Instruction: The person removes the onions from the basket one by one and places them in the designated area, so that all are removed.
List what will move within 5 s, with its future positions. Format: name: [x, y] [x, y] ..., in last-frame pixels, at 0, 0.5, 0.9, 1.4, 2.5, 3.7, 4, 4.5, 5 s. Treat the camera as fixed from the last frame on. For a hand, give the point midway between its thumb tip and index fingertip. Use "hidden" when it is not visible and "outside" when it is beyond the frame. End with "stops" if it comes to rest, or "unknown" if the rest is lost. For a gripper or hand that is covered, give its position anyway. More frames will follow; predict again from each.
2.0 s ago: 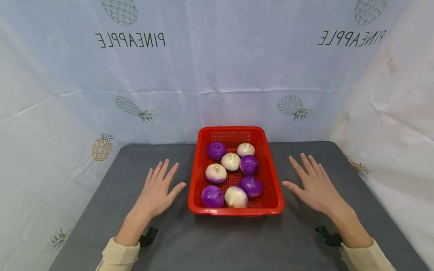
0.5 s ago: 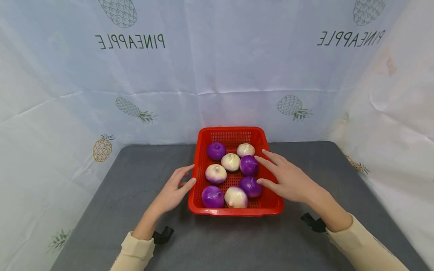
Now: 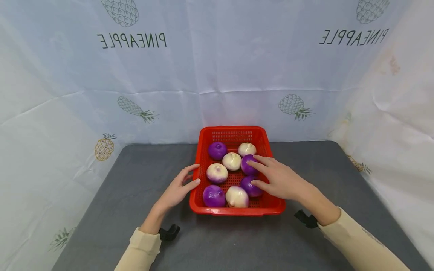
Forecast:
purple onion: [252, 187] [252, 187] [252, 187] [249, 187] [251, 185] [269, 161] [276, 154] [281, 149] [280, 147]
right hand: [251, 177] [247, 184] [246, 189] [244, 191] [247, 191] [266, 167] [273, 159] [278, 152] [278, 149]

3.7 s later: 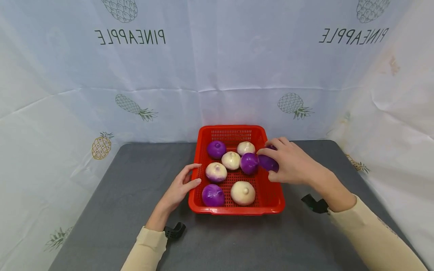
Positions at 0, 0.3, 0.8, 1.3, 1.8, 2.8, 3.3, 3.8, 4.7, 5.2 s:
purple onion: [270, 160] [276, 153] [281, 147] [280, 146] [279, 148] [278, 153] [282, 154] stops
right hand: [266, 166] [273, 158] [278, 150] [278, 147] [276, 149] [275, 154] [279, 148] [275, 145] [257, 164] [246, 179]

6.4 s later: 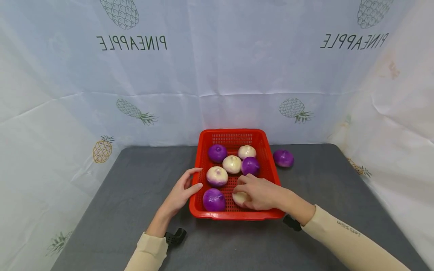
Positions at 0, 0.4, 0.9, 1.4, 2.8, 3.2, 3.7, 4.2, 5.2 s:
white onion: [243, 196] [241, 196] [242, 195] [246, 191] [271, 168] [277, 163] [286, 156] [295, 149] [305, 150]
right hand: [238, 203] [235, 204] [237, 202] [241, 198] [267, 176] [275, 169] [284, 161] [292, 153] [302, 151]

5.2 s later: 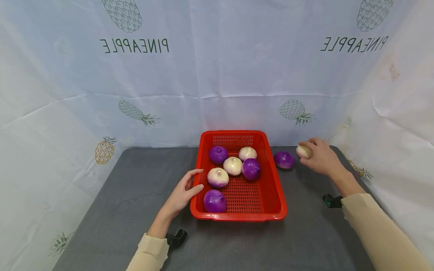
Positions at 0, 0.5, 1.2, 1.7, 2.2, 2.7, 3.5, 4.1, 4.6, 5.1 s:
white onion: [306, 151] [304, 155] [303, 158] [307, 161] stops
right hand: [303, 153] [302, 156] [301, 159] [304, 155] [304, 151] [296, 156] [288, 167] [276, 174] [265, 175] [257, 172]

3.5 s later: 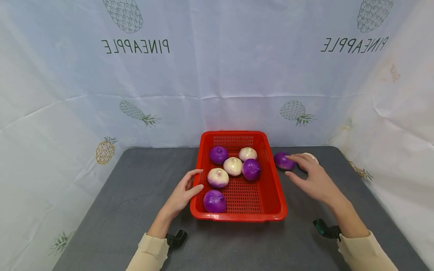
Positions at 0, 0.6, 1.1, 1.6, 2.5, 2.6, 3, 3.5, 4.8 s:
purple onion: [252, 169] [252, 169] [252, 169] [252, 169] [250, 170] [250, 170] [249, 174] [246, 180] [260, 174]
right hand: [288, 168] [276, 174] [265, 175] [257, 172] [246, 174] [246, 175] [245, 180] [241, 186] [255, 179]

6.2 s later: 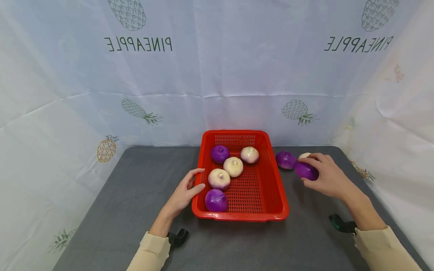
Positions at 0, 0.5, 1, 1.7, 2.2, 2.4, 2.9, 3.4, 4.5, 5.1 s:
purple onion: [307, 169] [313, 174] [315, 179] [318, 182] stops
right hand: [304, 174] [309, 177] [311, 181] [312, 176] [305, 165] [299, 163] [282, 163] [265, 160] [232, 152] [226, 163]

